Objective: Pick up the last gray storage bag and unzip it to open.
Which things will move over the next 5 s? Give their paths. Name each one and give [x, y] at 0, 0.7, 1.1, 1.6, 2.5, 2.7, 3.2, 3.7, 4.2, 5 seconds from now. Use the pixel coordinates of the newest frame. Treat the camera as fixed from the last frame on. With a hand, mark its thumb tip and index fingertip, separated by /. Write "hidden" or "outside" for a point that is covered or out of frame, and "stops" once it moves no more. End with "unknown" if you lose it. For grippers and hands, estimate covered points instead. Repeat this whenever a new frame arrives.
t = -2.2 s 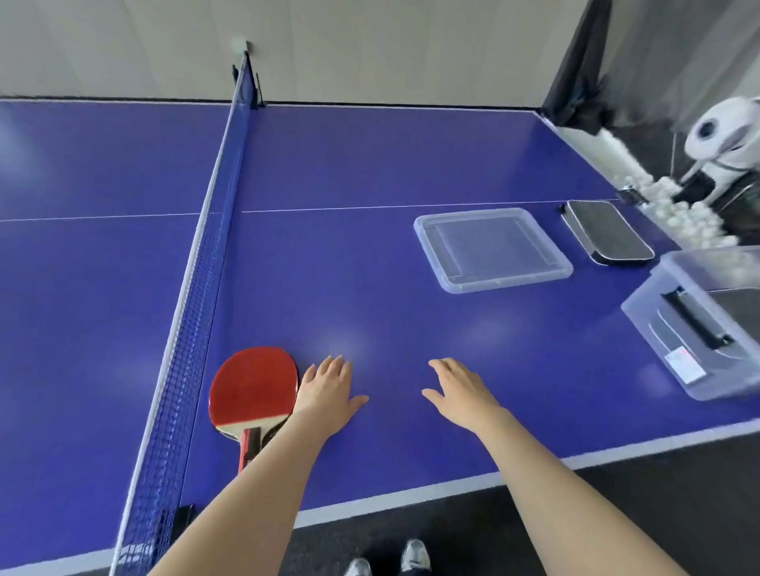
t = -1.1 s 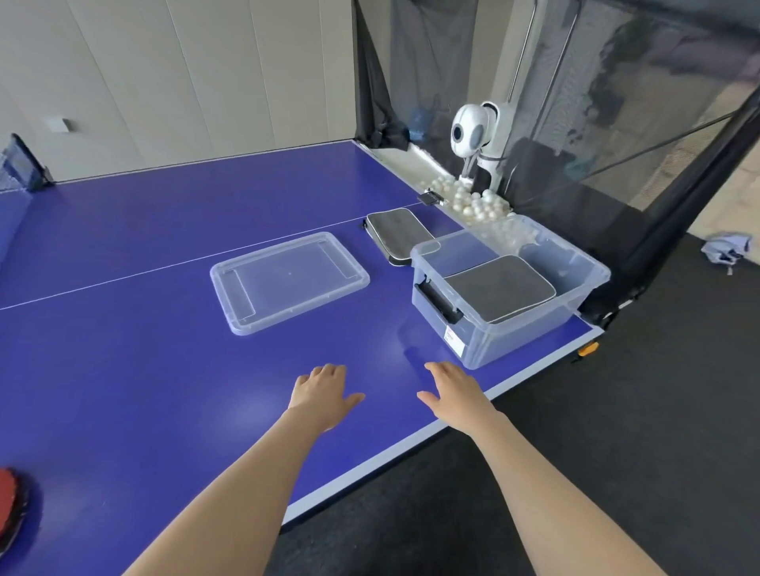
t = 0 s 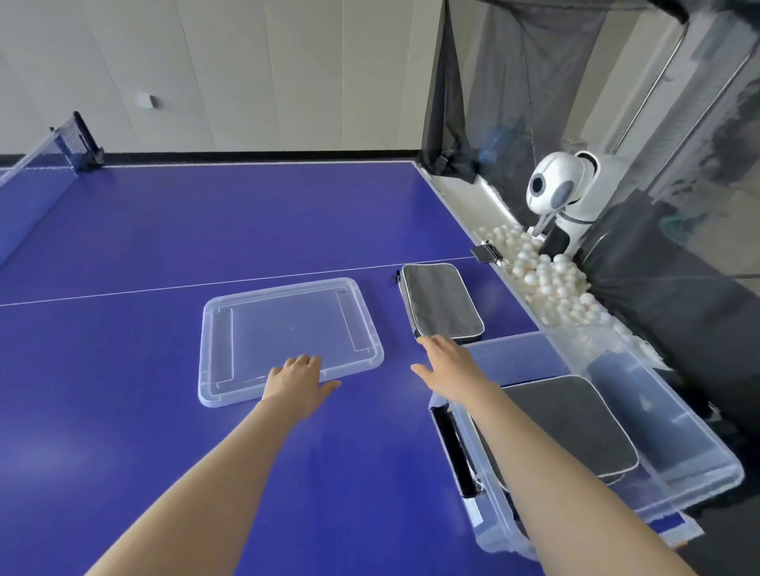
gray zippered racket bag: [441, 302] [441, 302] [441, 302] [441, 307] [392, 284] [348, 298] [206, 398] [99, 513] outside outside
left hand: [337, 376]/[318, 356] [420, 313]/[397, 310] [422, 309]/[397, 309] [422, 292]/[399, 299] [361, 271]/[349, 279] [310, 286]/[302, 293] [134, 403]/[127, 413] outside outside outside
right hand: [414, 361]/[420, 337] [491, 305]/[496, 297] [477, 304]/[484, 304] [457, 295]/[467, 299] [414, 261]/[419, 262] [373, 269]/[379, 268] [238, 348]/[250, 338] [137, 444]/[156, 425] outside/[16, 480] outside

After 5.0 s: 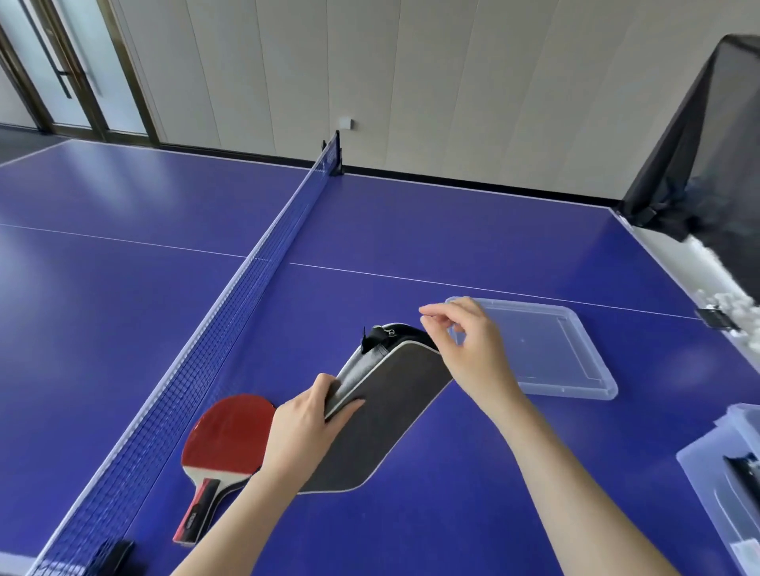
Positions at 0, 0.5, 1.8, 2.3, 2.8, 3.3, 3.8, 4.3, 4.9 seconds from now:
gray zippered racket bag: [374, 410] [388, 405] [411, 391] [411, 371] [398, 341] [381, 312] [392, 314] [402, 308] [416, 312]
left hand: [359, 401]/[329, 398] [373, 394]/[345, 390] [382, 367]/[354, 387] [367, 341]/[348, 371] [342, 314]/[333, 351] [326, 304]/[332, 332] [338, 317]/[352, 350] [360, 328]/[383, 360] [373, 327]/[394, 352]
right hand: [427, 317]/[419, 313] [394, 328]/[391, 331] [510, 320]/[512, 328] [503, 312]/[504, 328] [487, 347]/[488, 362] [491, 385]/[492, 398] [482, 400]/[481, 408] [443, 421]/[442, 428] [439, 416]/[436, 422]

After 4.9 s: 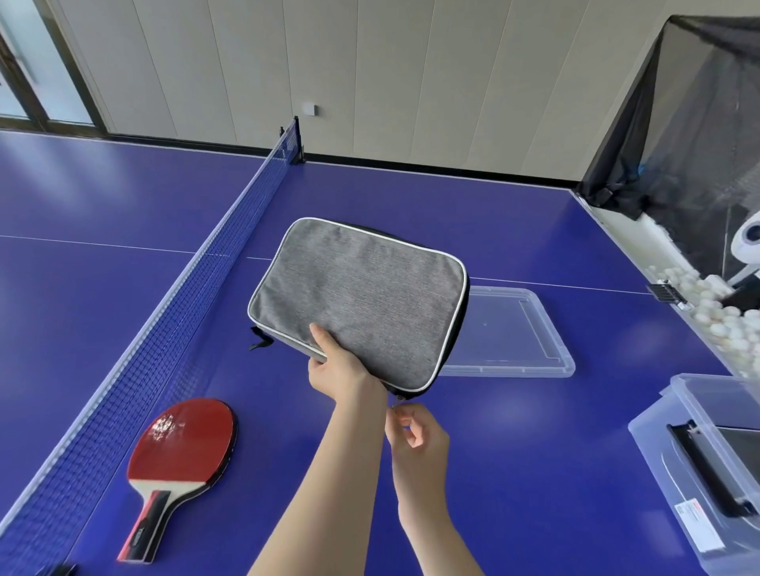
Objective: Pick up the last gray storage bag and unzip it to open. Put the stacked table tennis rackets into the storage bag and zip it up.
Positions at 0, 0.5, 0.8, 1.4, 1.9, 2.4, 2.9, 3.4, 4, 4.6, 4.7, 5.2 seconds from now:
gray zippered racket bag: [360, 304] [362, 320] [382, 386] [391, 417] [408, 436] [401, 467] [400, 476] stops
left hand: [317, 322]/[340, 347] [311, 312]/[321, 329] [336, 354]/[337, 366] [434, 422]/[388, 393] [411, 439]/[398, 408] [293, 450]/[299, 432] [355, 473]/[332, 442] [367, 483]/[349, 453] [295, 444]/[285, 424] [152, 452]/[118, 450] [158, 449]/[127, 449] [155, 442]/[143, 449]
right hand: [386, 410]/[382, 417] [483, 360]/[477, 351] [451, 361]/[428, 362] [423, 404]/[421, 401] [431, 414]/[427, 430] [504, 436]/[507, 457] [456, 460]/[468, 438] [430, 479]/[439, 457] [392, 441]/[405, 423] [238, 440]/[257, 433] [224, 440]/[246, 434] [217, 448]/[234, 444]

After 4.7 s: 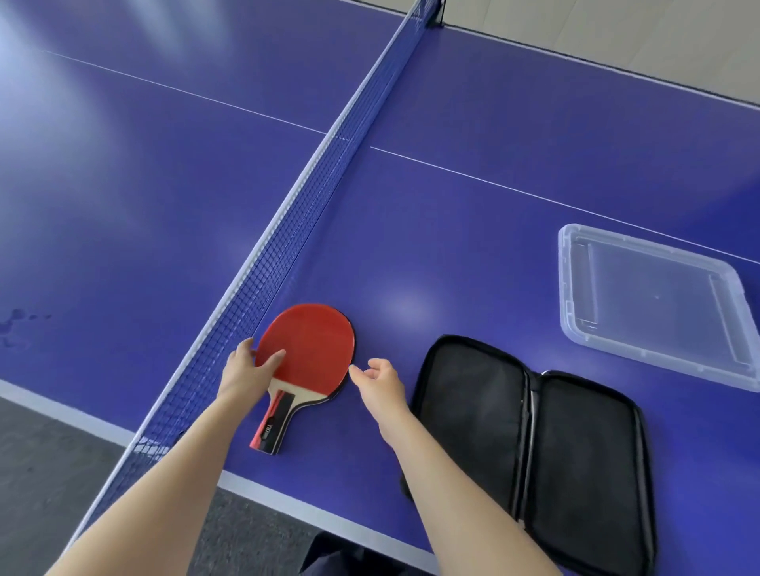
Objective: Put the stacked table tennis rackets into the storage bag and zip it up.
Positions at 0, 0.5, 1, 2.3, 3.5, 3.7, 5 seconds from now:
gray zippered racket bag: [528, 451] [528, 451] [528, 451] [528, 451] [528, 451] [535, 457] [567, 472]
stacked red table tennis rackets: [304, 360] [306, 361] [352, 356] [592, 455] [607, 460] [611, 463] hidden
left hand: [284, 351]/[252, 339] [278, 341]/[264, 341] [307, 342]/[310, 338] [547, 432]/[532, 422] [443, 429]/[410, 405] [465, 438]/[441, 404] [631, 506]/[583, 453]
right hand: [352, 363]/[368, 358] [337, 364]/[351, 362] [387, 361]/[397, 353] [636, 465]/[637, 452] [620, 492]/[612, 446] [614, 478]/[612, 446] [657, 484]/[658, 478]

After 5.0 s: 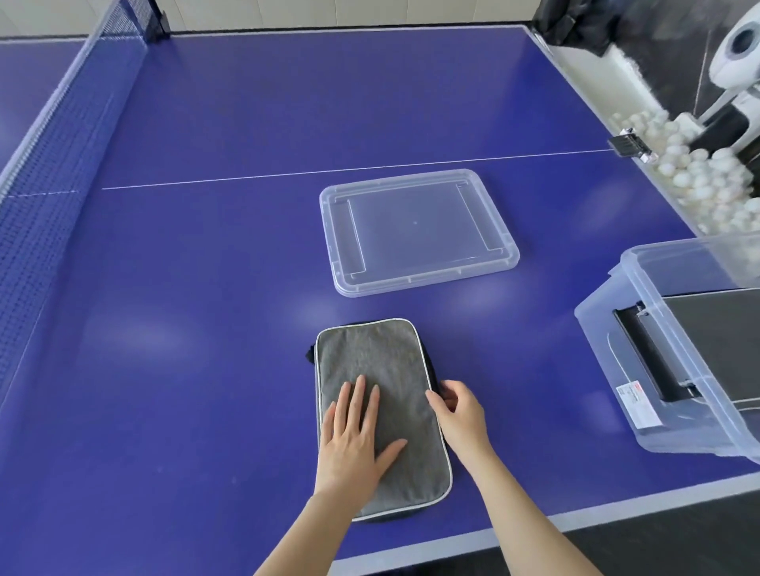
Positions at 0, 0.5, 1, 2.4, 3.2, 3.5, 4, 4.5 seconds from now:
gray zippered racket bag: [381, 418] [381, 417] [376, 416] [302, 316] [275, 286] [267, 287] [280, 291] [308, 305]
left hand: [397, 429]/[369, 398] [397, 430]/[368, 401] [348, 412]/[308, 376] [254, 315]/[205, 314] [234, 290]/[190, 314] [227, 288]/[180, 311] [237, 289]/[183, 307] [252, 304]/[210, 296]
right hand: [427, 394]/[437, 385] [393, 397]/[421, 394] [390, 408]/[410, 387] [405, 431]/[410, 413] [281, 420]/[276, 431] [301, 428]/[298, 440] [364, 405]/[366, 420] [434, 340]/[439, 355]

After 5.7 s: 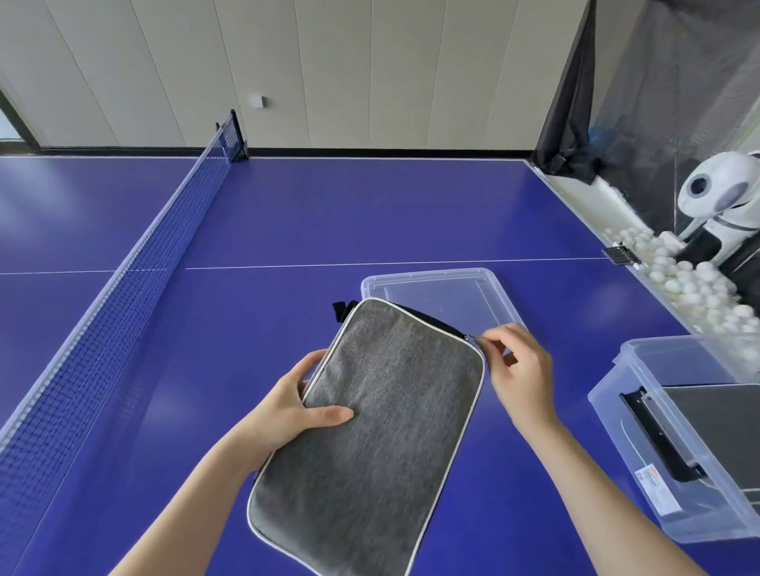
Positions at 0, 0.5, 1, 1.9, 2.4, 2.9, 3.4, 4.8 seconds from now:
gray zippered racket bag: [370, 442] [353, 449] [345, 472] [348, 388] [354, 392] [452, 402] [740, 491] outside
left hand: [352, 418]/[346, 357] [341, 426]/[359, 371] [345, 441]/[370, 387] [324, 378]/[305, 349] [322, 359]/[317, 351] [420, 356]/[415, 349] [732, 435]/[666, 410] outside
right hand: [478, 338]/[482, 348] [450, 320]/[453, 331] [431, 323]/[436, 332] [394, 342]/[393, 347] [390, 354]/[393, 354] [501, 374]/[496, 376] outside outside

